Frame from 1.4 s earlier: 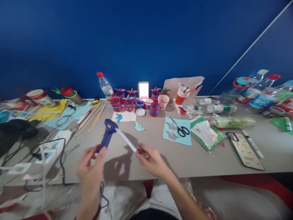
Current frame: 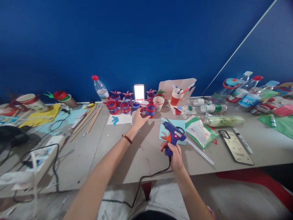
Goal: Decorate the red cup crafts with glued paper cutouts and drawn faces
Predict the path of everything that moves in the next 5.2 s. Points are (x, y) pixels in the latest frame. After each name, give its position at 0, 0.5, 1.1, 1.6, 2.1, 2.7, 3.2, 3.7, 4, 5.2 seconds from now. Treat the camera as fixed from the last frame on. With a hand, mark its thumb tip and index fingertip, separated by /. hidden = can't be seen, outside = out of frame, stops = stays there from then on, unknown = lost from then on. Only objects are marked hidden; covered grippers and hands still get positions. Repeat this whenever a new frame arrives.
blue hot glue gun: (174, 133) (174, 134) (175, 133) (162, 118) (161, 124) (163, 122) (161, 123) (162, 123) (161, 123) (156, 129)
red cup with blue band: (150, 111) (150, 110) (142, 117) (133, 120) (135, 122) (135, 121) (133, 122) (135, 124) stops
left hand: (149, 116)/(144, 109) (154, 115)/(149, 109) (143, 124)/(139, 111) (128, 119)/(135, 117) (134, 122)/(138, 121) (133, 120)/(135, 118) (136, 124)/(137, 119) (136, 123)/(136, 119) (133, 120)/(138, 121) (139, 125)/(135, 119)
right hand: (168, 142)/(162, 140) (169, 142)/(162, 141) (168, 143)/(162, 139) (156, 128)/(152, 124) (155, 127)/(153, 128) (157, 125)/(155, 127) (155, 126)/(153, 128) (156, 126)/(153, 127) (156, 126)/(153, 127) (150, 132)/(152, 137)

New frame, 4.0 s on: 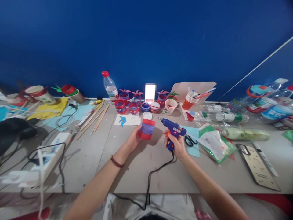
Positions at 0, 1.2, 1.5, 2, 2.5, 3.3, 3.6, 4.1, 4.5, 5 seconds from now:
blue hot glue gun: (174, 130) (168, 136) stops
left hand: (143, 124)/(148, 125) (150, 130)/(144, 122) (150, 131)/(144, 122) (150, 131)/(144, 122) (150, 130)/(144, 122) stops
right hand: (168, 134)/(165, 134) (162, 139)/(162, 144) (161, 140)/(163, 145) (161, 140)/(163, 146) (162, 140)/(163, 146) (162, 140)/(162, 144) (162, 140)/(161, 143) stops

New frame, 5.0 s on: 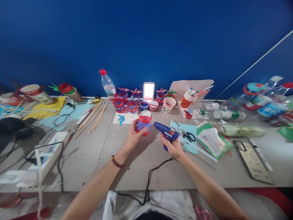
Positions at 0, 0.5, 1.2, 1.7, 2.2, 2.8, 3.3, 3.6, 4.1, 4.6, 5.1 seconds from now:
blue hot glue gun: (168, 133) (168, 133) (167, 132) (170, 131) (169, 132) (167, 132) (167, 133) (167, 133) (170, 131) (165, 133) (160, 153)
red cup with blue band: (144, 125) (144, 125) (143, 125) (144, 126) (145, 128) (145, 127) (145, 128) (144, 127) (141, 124) (132, 118) (134, 118)
left hand: (147, 127)/(142, 120) (147, 127)/(142, 120) (147, 127)/(141, 119) (147, 127)/(141, 121) (148, 128)/(144, 122) (148, 128)/(143, 122) (148, 128)/(143, 122) (148, 128)/(142, 121) (143, 124)/(138, 119) (130, 116)/(130, 115) unknown
right hand: (162, 136)/(162, 140) (161, 136)/(161, 139) (161, 136)/(160, 138) (163, 135)/(162, 135) (162, 136)/(160, 136) (161, 137)/(159, 138) (160, 136)/(159, 138) (161, 136)/(159, 138) (163, 134)/(161, 134) (163, 135)/(166, 147) (158, 157)/(160, 164)

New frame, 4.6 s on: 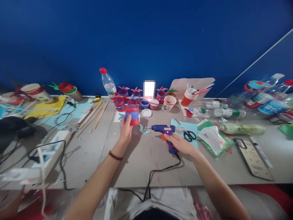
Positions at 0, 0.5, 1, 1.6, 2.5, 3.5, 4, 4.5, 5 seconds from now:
blue hot glue gun: (166, 131) (161, 150) stops
red cup with blue band: (132, 116) (134, 117) (136, 117) (136, 117) (136, 119) (143, 124) stops
light blue paper leaf cutout: (144, 130) (144, 130) (144, 130) (144, 130) (143, 131) (150, 115) stops
right hand: (163, 133)/(167, 145) (159, 155)/(161, 162) (157, 157)/(161, 162) (156, 153)/(165, 158) (147, 130)/(146, 130) (154, 115)/(154, 114) (153, 116)/(153, 115) (153, 116)/(153, 116) (150, 119)/(150, 112)

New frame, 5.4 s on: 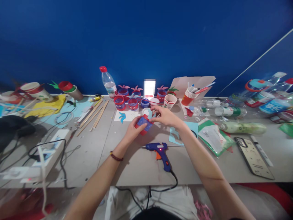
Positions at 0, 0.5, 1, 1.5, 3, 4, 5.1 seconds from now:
light blue paper leaf cutout: (149, 114) (150, 115) (146, 112) (145, 114) stops
left hand: (147, 123)/(144, 117) (147, 124)/(144, 117) (144, 121)/(141, 115) (143, 120)/(141, 115) stops
right hand: (149, 120)/(149, 112) (149, 121)/(149, 112) (150, 110)/(150, 114) (145, 119)/(146, 119) (142, 121)/(143, 121) stops

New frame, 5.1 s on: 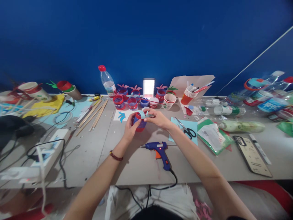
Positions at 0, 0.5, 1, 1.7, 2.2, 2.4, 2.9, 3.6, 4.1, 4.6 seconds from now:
left hand: (140, 119)/(138, 114) (142, 120)/(134, 112) (142, 121)/(136, 112) (146, 124)/(141, 114) (143, 121)/(139, 114) (143, 121)/(139, 114) (141, 119)/(138, 114) (141, 119)/(139, 115) (142, 119)/(138, 116) (139, 117)/(138, 115)
right hand: (142, 119)/(144, 120) (144, 122)/(143, 114) (151, 119)/(143, 114) (146, 122)/(147, 121) (143, 118)/(144, 117) (143, 118)/(142, 115) (144, 116)/(144, 116) (143, 117)/(143, 115) (142, 119)/(141, 117) (144, 117)/(143, 118)

